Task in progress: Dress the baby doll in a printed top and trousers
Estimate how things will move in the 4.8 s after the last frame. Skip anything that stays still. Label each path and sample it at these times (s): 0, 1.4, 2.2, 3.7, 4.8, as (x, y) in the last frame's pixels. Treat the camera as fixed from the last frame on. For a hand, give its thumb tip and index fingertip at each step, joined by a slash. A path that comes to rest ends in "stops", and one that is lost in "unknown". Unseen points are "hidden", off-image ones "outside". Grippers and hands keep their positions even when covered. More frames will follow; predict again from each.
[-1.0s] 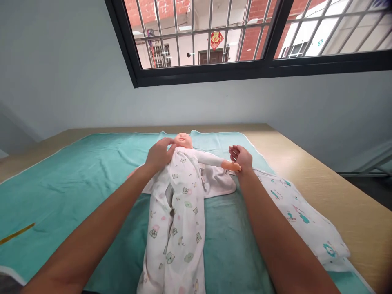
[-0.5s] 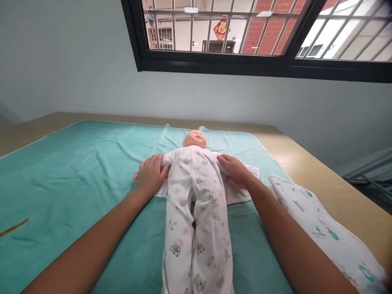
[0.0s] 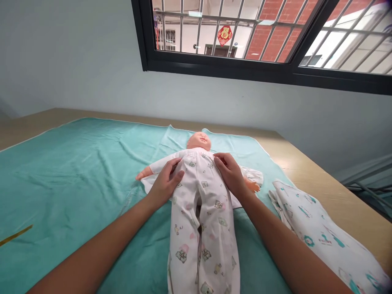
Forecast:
white printed baby trousers: (201, 212) (202, 231) (201, 236) (203, 239) (199, 255)
left hand: (184, 172)/(184, 160) (186, 177)/(180, 177) (176, 181)/(180, 181) (176, 186)/(172, 182) (184, 236)/(185, 195)
right hand: (217, 157)/(215, 158) (219, 183)/(227, 185) (223, 197)/(221, 189) (230, 193)/(221, 186) (227, 268)/(221, 216)

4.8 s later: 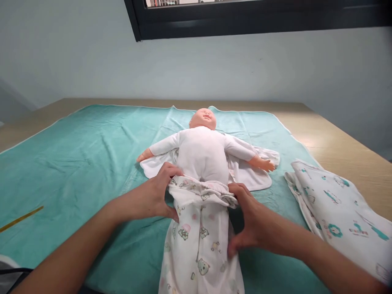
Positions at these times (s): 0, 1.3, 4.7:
white printed baby trousers: (201, 235) (198, 244) outside
left hand: (181, 219)/(183, 179) (177, 245)/(175, 215) outside/(170, 277)

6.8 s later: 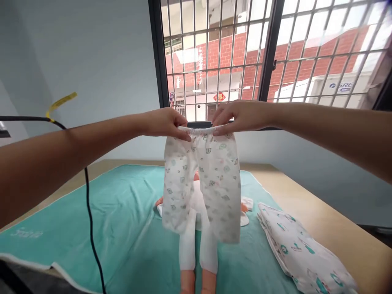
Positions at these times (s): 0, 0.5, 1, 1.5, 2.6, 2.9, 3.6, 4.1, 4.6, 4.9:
white printed baby trousers: (202, 176) (207, 167) (207, 158) (208, 176) (205, 170) (204, 166) (204, 191) (201, 213) (196, 214) (198, 220)
left hand: (191, 141)/(177, 136) (196, 122)/(184, 122) (194, 114)/(182, 113) (187, 128)/(179, 126) (207, 114)/(204, 113) (205, 119)/(208, 111) (202, 206)/(208, 198) (197, 241)/(197, 229) (186, 222)/(201, 223) (187, 226)/(203, 229)
right hand: (213, 132)/(219, 132) (220, 129)/(234, 127) (215, 113)/(223, 116) (216, 120)/(228, 122) (202, 115)/(208, 116) (197, 112)/(204, 115) (206, 124)/(209, 128) (203, 165)/(203, 166) (210, 226)/(206, 215) (210, 263)/(202, 251)

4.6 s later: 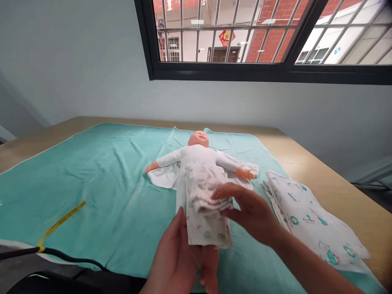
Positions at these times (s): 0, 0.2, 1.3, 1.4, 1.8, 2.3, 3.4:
white printed baby trousers: (207, 203) (208, 208) (174, 200) (138, 186) (108, 200) (107, 198) (111, 190)
left hand: (188, 204)/(206, 200) (188, 205)/(207, 205) (154, 205)/(161, 186) (120, 190)/(129, 171) (87, 211)/(92, 198) (137, 193)/(132, 177) (131, 211)/(134, 194)
right hand: (222, 210)/(218, 197) (223, 257)/(213, 248) (221, 180)/(211, 168) (225, 190)/(215, 175) (233, 205)/(221, 188) (220, 192)/(213, 180) (231, 190)/(226, 185)

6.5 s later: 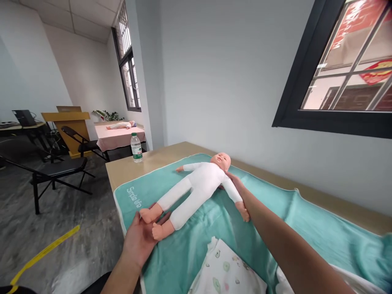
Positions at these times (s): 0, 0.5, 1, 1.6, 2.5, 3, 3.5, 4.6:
white printed baby top: (288, 283) (288, 283) (288, 283) outside outside outside outside outside

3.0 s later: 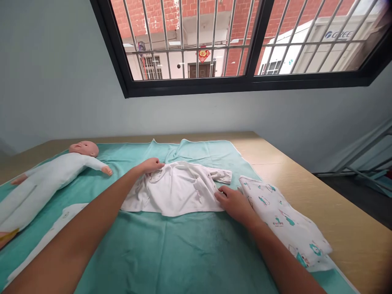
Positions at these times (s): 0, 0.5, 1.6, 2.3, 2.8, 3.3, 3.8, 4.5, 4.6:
white printed baby top: (178, 189) (177, 185) (182, 185) (178, 183) (174, 184) (186, 185) (182, 186) (192, 184) (193, 185)
left hand: (167, 165)/(160, 169) (160, 159)/(158, 160) (194, 161)/(197, 161) (176, 166)/(180, 163) (199, 194)/(201, 183) (164, 177)/(165, 172) (137, 184)/(133, 189) (162, 192)/(166, 194) (159, 188)/(163, 188)
right hand: (218, 193)/(219, 198) (220, 194)/(221, 198) (221, 186)/(217, 184) (201, 203)/(194, 198) (202, 209)/(201, 214) (189, 192)/(187, 190) (171, 168)/(170, 166) (156, 174)/(159, 171) (157, 178)/(160, 174)

